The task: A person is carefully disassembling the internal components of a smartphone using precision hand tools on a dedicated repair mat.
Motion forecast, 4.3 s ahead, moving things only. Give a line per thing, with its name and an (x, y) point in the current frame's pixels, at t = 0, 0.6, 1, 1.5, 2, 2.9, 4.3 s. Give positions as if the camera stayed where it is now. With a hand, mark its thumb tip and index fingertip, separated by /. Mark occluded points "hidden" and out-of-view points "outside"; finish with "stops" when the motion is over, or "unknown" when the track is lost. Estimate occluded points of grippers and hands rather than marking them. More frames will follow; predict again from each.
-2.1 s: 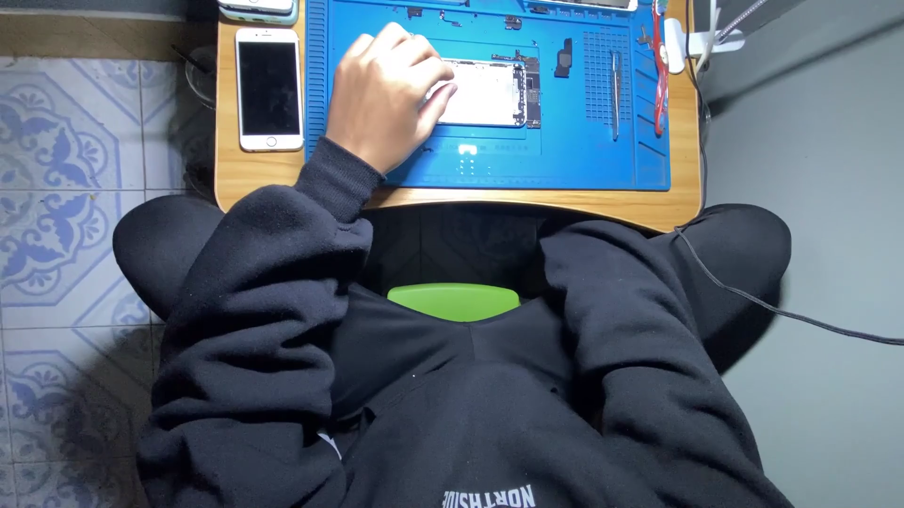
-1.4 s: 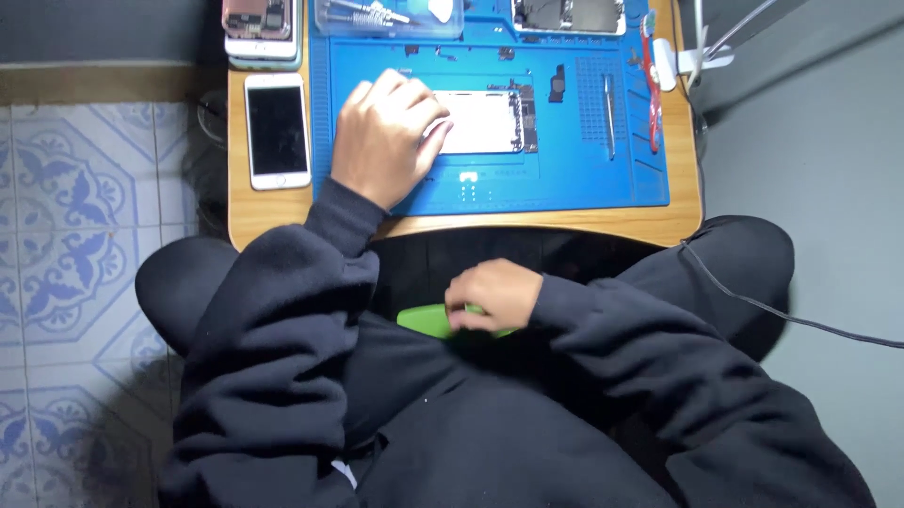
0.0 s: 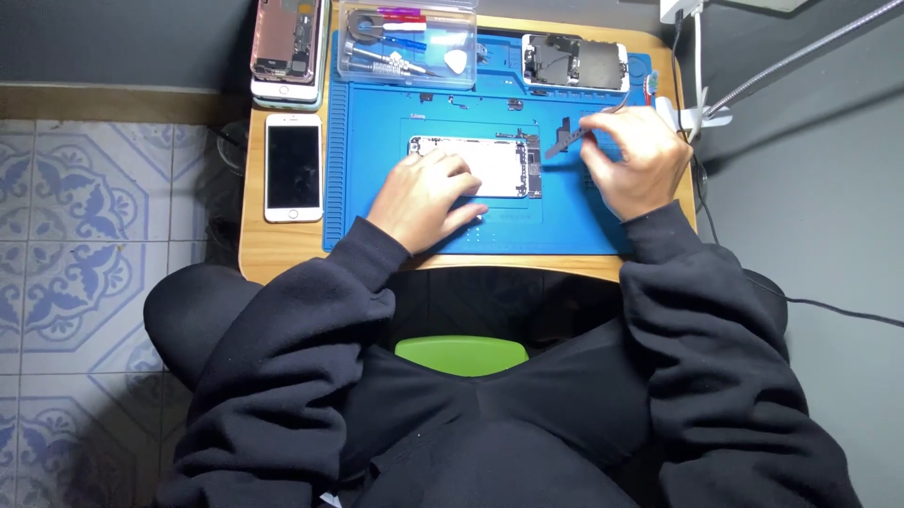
metal tweezers: (582, 133) (536, 156) (526, 176) (522, 176) (529, 163) (526, 160) (514, 191)
right hand: (588, 126)/(579, 120) (519, 155)/(517, 153) (506, 177)/(507, 176) (506, 177)/(507, 177) (508, 165)/(506, 169) (504, 161)/(499, 165) (492, 182)/(498, 186)

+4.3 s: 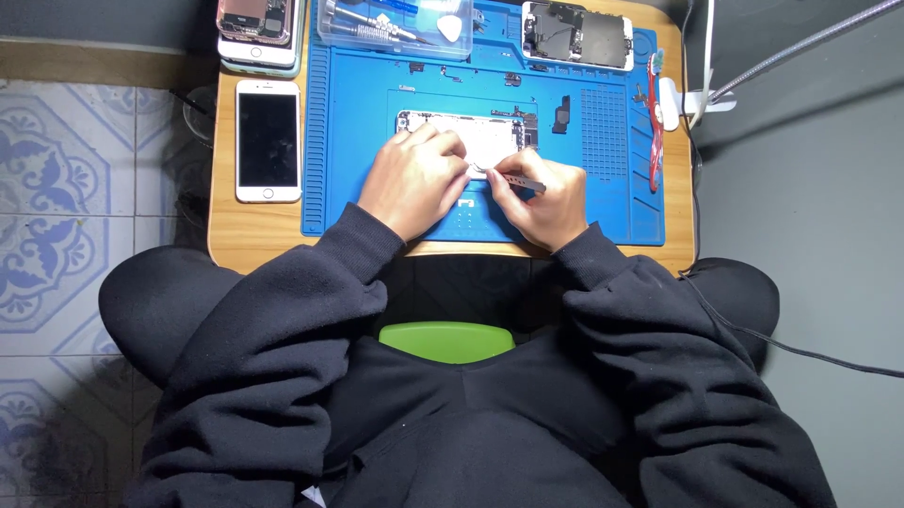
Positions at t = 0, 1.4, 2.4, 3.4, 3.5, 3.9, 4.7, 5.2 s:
metal tweezers: (514, 179) (544, 37) (541, 58) (537, 61) (537, 63) (540, 64) (543, 61) (554, 56)
right hand: (490, 169)/(496, 173) (520, 29)/(530, 45) (521, 57)/(526, 56) (520, 55)/(518, 55) (521, 56)/(518, 55) (523, 58)/(518, 57) (524, 59)/(523, 60) (529, 53)/(528, 52)

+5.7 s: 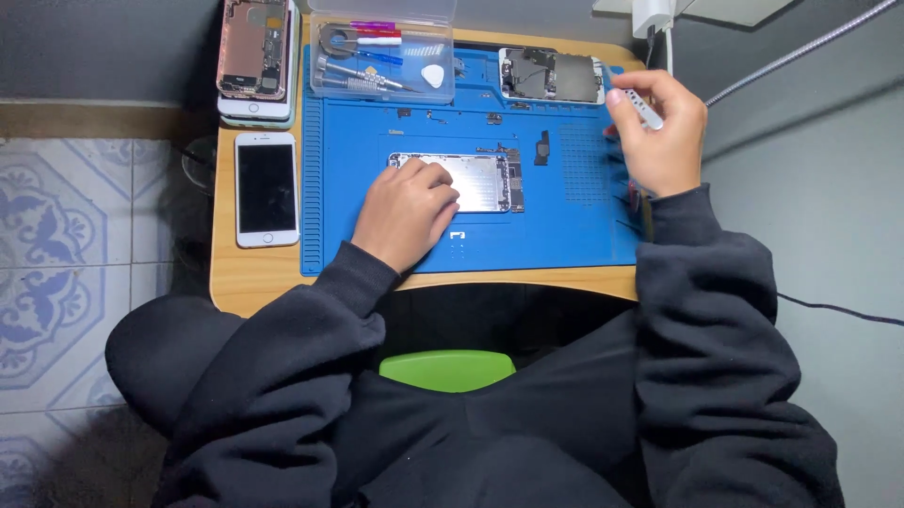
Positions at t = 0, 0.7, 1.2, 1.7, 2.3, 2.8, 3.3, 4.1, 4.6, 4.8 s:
metal tweezers: (638, 107) (599, 138) stops
small blue screwdriver: (377, 56) (377, 56) (377, 56) (377, 56) (377, 56) (377, 56) (377, 56) (578, 130) (529, 174) (517, 181)
left hand: (456, 203)/(451, 202) (437, 203)/(437, 186) (428, 205)/(428, 179) (422, 206)/(426, 163) (420, 196)/(447, 148) (440, 199)/(443, 203) stops
right hand: (616, 92)/(611, 88) (603, 143)/(602, 123) (593, 140)/(604, 123) (501, 175)/(499, 149) (510, 160)/(506, 154) (453, 80)/(451, 85) (395, 55)/(405, 54) (575, 119)/(602, 95) (520, 164)/(544, 154) (507, 172)/(533, 164)

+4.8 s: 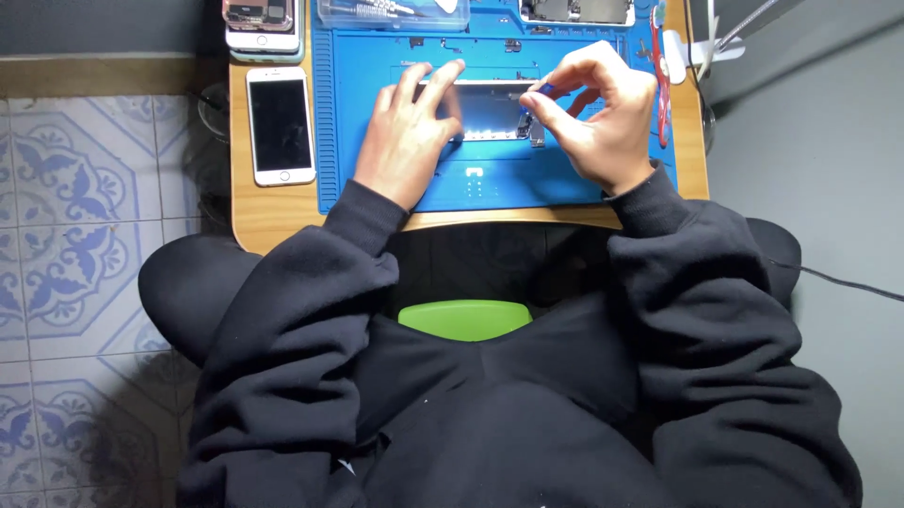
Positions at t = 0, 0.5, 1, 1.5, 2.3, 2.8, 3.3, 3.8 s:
small blue screwdriver: (531, 102) (506, 114) (501, 120) (503, 123) (491, 112) (484, 111) (485, 106) (470, 104)
right hand: (521, 94)/(548, 83) (499, 105)/(520, 104) (491, 117)/(511, 107) (494, 116)/(507, 106) (489, 104)/(508, 95) (481, 105)/(498, 97) (479, 105)/(497, 95) (465, 101)/(479, 95)

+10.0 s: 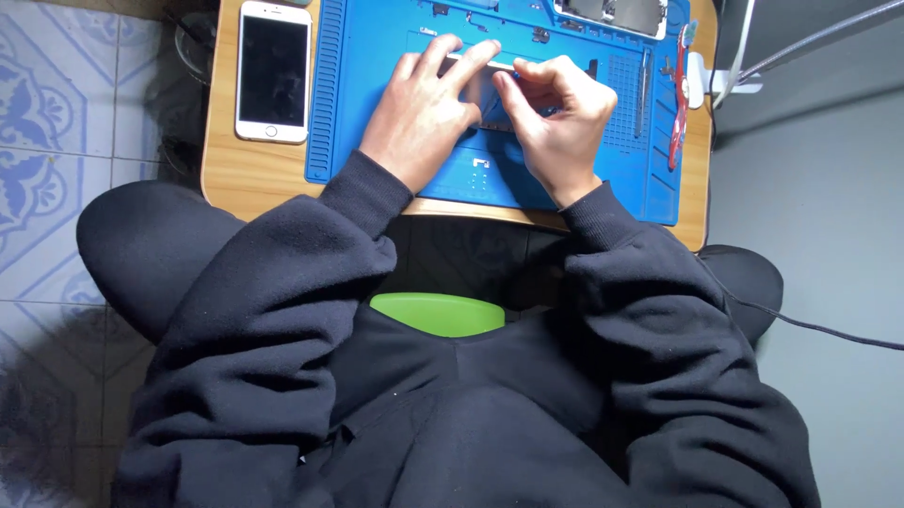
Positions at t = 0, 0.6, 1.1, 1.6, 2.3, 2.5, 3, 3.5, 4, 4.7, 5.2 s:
small blue screwdriver: (500, 87) (501, 85) (497, 81) (494, 80) (498, 82) (497, 82) (495, 81) (498, 84) (502, 85) (514, 90) (518, 89)
right hand: (497, 74)/(512, 73) (501, 82)/(505, 62) (500, 84)/(498, 56) (497, 86)/(496, 55) (490, 76)/(513, 75) (488, 76)/(507, 72) (493, 82)/(502, 67) (495, 84)/(500, 61) (504, 88)/(501, 58) (517, 93)/(515, 69) (521, 91)/(525, 62)

